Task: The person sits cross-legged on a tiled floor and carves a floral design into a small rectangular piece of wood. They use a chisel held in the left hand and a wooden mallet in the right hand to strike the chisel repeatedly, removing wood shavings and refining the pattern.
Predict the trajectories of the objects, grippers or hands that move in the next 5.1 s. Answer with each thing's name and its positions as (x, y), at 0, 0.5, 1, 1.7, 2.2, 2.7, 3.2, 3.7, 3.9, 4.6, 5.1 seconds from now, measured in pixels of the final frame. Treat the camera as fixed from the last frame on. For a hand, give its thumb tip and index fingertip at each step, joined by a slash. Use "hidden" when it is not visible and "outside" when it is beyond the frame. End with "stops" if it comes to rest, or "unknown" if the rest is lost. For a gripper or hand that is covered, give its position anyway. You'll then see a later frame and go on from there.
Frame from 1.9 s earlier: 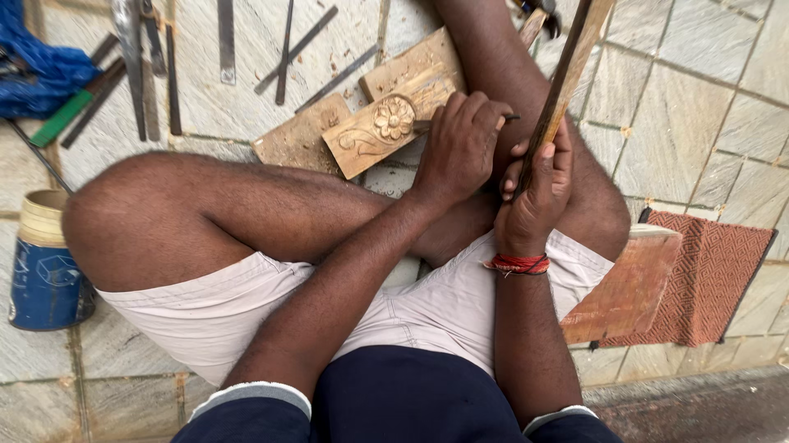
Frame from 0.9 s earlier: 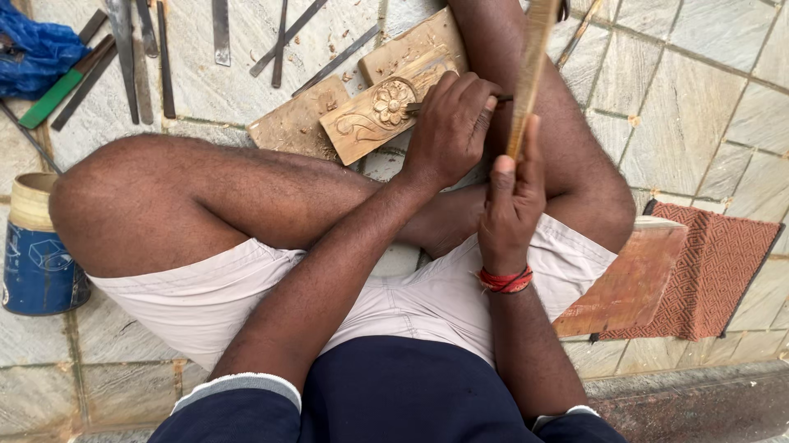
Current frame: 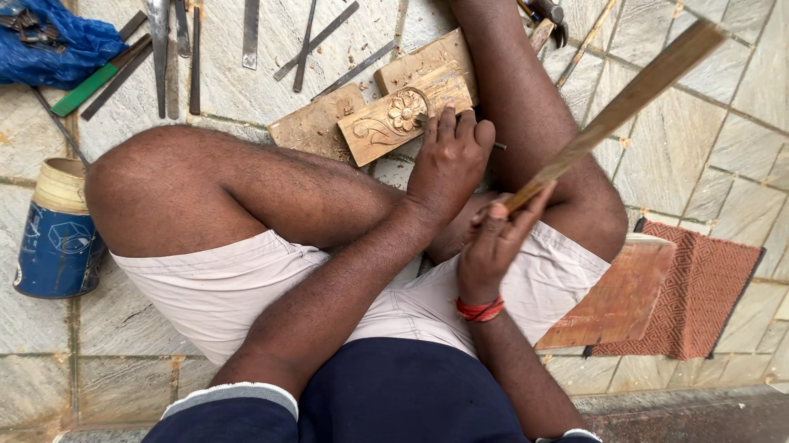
thin dark metal chisel: (461, 133) (461, 141) (455, 140) (413, 109) (387, 79) (394, 69) (402, 65) (421, 58) (422, 57) (422, 50) (413, 46)
long wooden stick mallet: (604, 123) (550, 123) (540, 133) (695, 161) (682, 164) (645, 152) (637, 145) (624, 140) (616, 137) outside outside
left hand: (473, 133)/(469, 131) (470, 142)/(467, 146) (465, 153)/(466, 151) (416, 127)/(430, 121) (401, 90)/(404, 80) (410, 77)/(407, 64) (414, 77)/(413, 58) (430, 76)/(425, 67) (431, 76)/(425, 68) (427, 75)/(423, 63) (424, 67)/(420, 57)
right hand: (502, 204)/(547, 177) (479, 206)/(519, 175) (461, 218)/(503, 186) (506, 202)/(561, 172) (507, 190)/(540, 156) (496, 188)/(518, 156) (491, 191)/(512, 156) (482, 191)/(506, 153) (479, 191)/(502, 153) (529, 139)/(567, 83) (532, 124)/(565, 70)

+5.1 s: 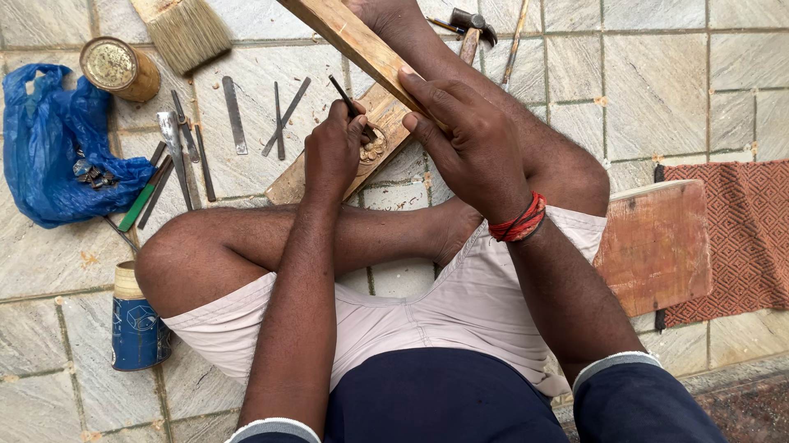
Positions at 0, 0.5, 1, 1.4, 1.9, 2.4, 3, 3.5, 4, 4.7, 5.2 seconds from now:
thin dark metal chisel: (350, 106) (361, 111) (345, 99) (331, 98) (369, 106) (389, 148) (478, 160) (439, 223) (432, 229) (466, 199) (420, 183)
long wooden stick mallet: (375, 55) (360, 74) (419, 56) (388, 86) (403, 72) (422, 81) (393, 96) stops
left hand: (363, 116)/(361, 111) (368, 123)/(360, 112) (357, 109)/(360, 105) (348, 101)/(348, 96) (374, 117)/(387, 111) (377, 123)/(412, 153) (478, 144)/(484, 134) (327, 107)/(419, 59) (307, 118)/(405, 62) (409, 171)/(415, 144) (399, 168)/(404, 168)
right hand: (404, 119)/(403, 75) (402, 130)/(395, 92) (439, 138)/(450, 103) (428, 153)/(437, 117) (438, 158)/(456, 115) (462, 173)/(452, 159) (490, 166)/(461, 157) (445, 231)/(438, 211) (440, 233)/(440, 216) (475, 205)/(465, 196) (432, 193)/(428, 177)

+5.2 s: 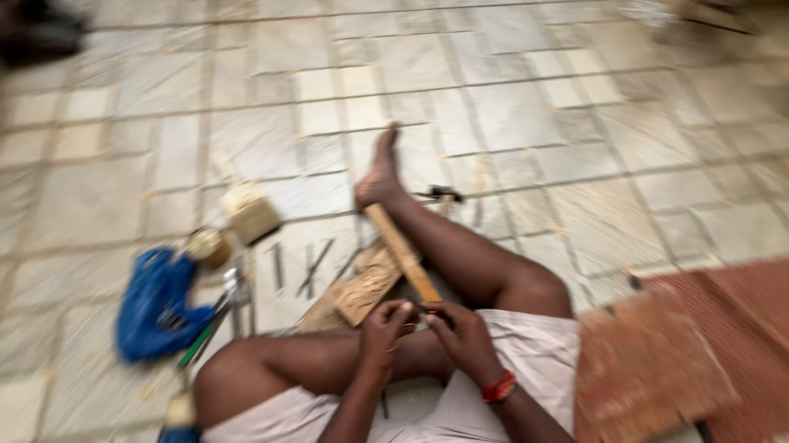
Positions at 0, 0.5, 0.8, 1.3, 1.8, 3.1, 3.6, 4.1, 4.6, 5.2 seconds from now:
thin dark metal chisel: (422, 314) (405, 316) (405, 309) (408, 314) (409, 312) (407, 312) (401, 336) (413, 337) (347, 260) (363, 263)
left hand: (405, 305)/(410, 306) (382, 301)/(386, 309) (383, 293)/(395, 297) (394, 308)/(396, 302) (394, 309)/(391, 303) (389, 306)/(391, 300) (393, 328)/(398, 329) (403, 347)/(410, 341) (362, 267)/(357, 263) (371, 273)/(367, 265)
right hand: (428, 318)/(425, 307) (409, 323)/(406, 309) (419, 316)/(412, 305) (423, 317)/(414, 313) (420, 310)/(415, 307) (425, 317)/(419, 310) (416, 341)/(408, 335) (420, 337)/(413, 315) (426, 317)/(426, 274) (420, 287)/(423, 265)

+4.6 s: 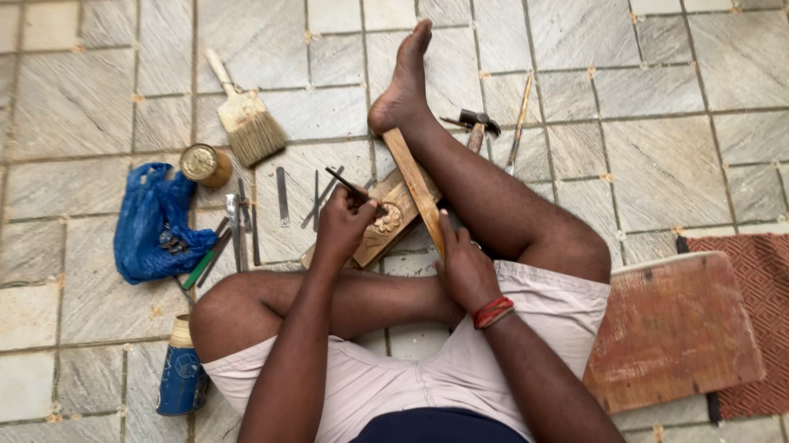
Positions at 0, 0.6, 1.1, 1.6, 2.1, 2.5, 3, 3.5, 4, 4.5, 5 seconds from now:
thin dark metal chisel: (355, 190) (373, 193) (373, 191) (380, 196) (373, 187) (384, 197) (374, 186) (380, 195) (361, 191) (378, 214) (396, 238)
long wooden stick mallet: (418, 193) (421, 181) (405, 162) (376, 174) (388, 153) (379, 173) (390, 158) (380, 175) (412, 168) (493, 146) (422, 344)
left hand: (372, 200)/(366, 194) (382, 205)/(378, 195) (383, 204)/(376, 194) (383, 212)/(377, 198) (385, 202)/(377, 193) (385, 207)/(379, 194) (383, 202)/(377, 192) (386, 209)/(377, 196) (362, 185)/(366, 184) (387, 235)/(402, 233) (407, 255)/(407, 258)
right hand: (439, 260)/(445, 213) (437, 231)/(443, 206) (432, 231)/(442, 200) (407, 219)/(407, 187) (422, 216)/(426, 183) (411, 220)/(413, 195) (420, 219)/(423, 187) (408, 225)/(412, 200) (438, 231)/(445, 201) (485, 241)/(499, 204) (443, 280)/(461, 271)

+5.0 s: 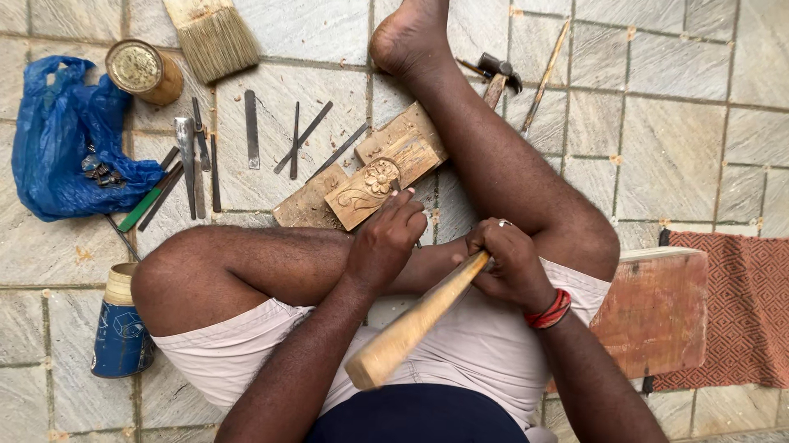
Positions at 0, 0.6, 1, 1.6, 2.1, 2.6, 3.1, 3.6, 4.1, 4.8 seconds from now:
thin dark metal chisel: (401, 201) (407, 204) (411, 206) (367, 165) (394, 129) (422, 145) (424, 137) (425, 151) (432, 144) (433, 149)
long wooden stick mallet: (419, 320) (400, 242) (405, 312) (488, 144) (515, 109) (503, 117) (504, 118) (455, 121) (501, 118) (483, 121)
left hand: (411, 221)/(413, 225) (417, 230)/(404, 226) (421, 238)/(408, 225) (381, 168)/(382, 162) (398, 153)/(406, 127) (406, 162)/(419, 153) (413, 156)/(422, 145) (415, 160)/(426, 150) (414, 157)/(424, 150) (407, 156)/(430, 151)
right hand: (455, 259)/(480, 254) (460, 249)/(469, 240) (446, 254)/(457, 252) (468, 211)/(480, 205) (506, 193)/(523, 155) (501, 192)/(517, 154) (500, 192)/(518, 154) (476, 199)/(494, 158) (500, 185)/(518, 147) (494, 189)/(512, 150)

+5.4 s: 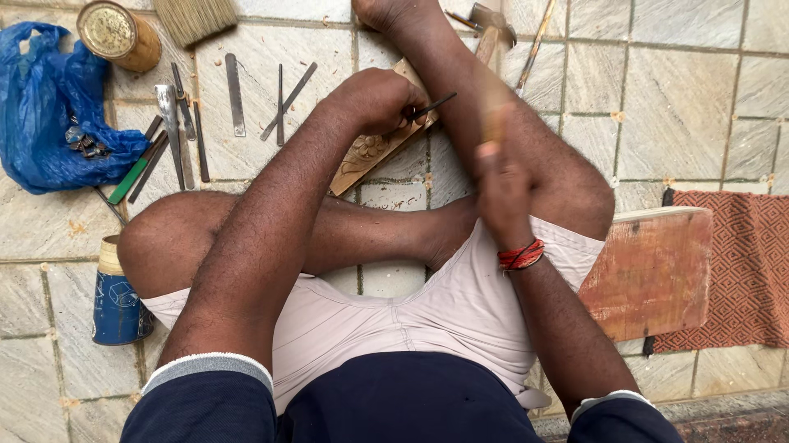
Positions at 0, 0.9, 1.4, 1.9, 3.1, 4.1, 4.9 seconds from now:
thin dark metal chisel: (427, 110) (422, 115) (423, 117) (425, 122) (422, 128) (402, 103) (367, 95)
long wooden stick mallet: (491, 89) (492, 73) (536, 78) (579, 84) (462, 84) (502, 73) (500, 82)
left hand: (402, 121)/(421, 113) (398, 119)/(416, 119) (403, 120)/(416, 121) (404, 123)/(421, 124) (399, 130)/(418, 132) (397, 118)/(403, 111) (378, 113)/(374, 104)
right hand: (480, 151)/(497, 110) (477, 162)/(501, 119) (503, 167)/(541, 127) (524, 172)/(564, 139) (463, 168)/(485, 124) (484, 162)/(510, 122) (483, 159)/(508, 121)

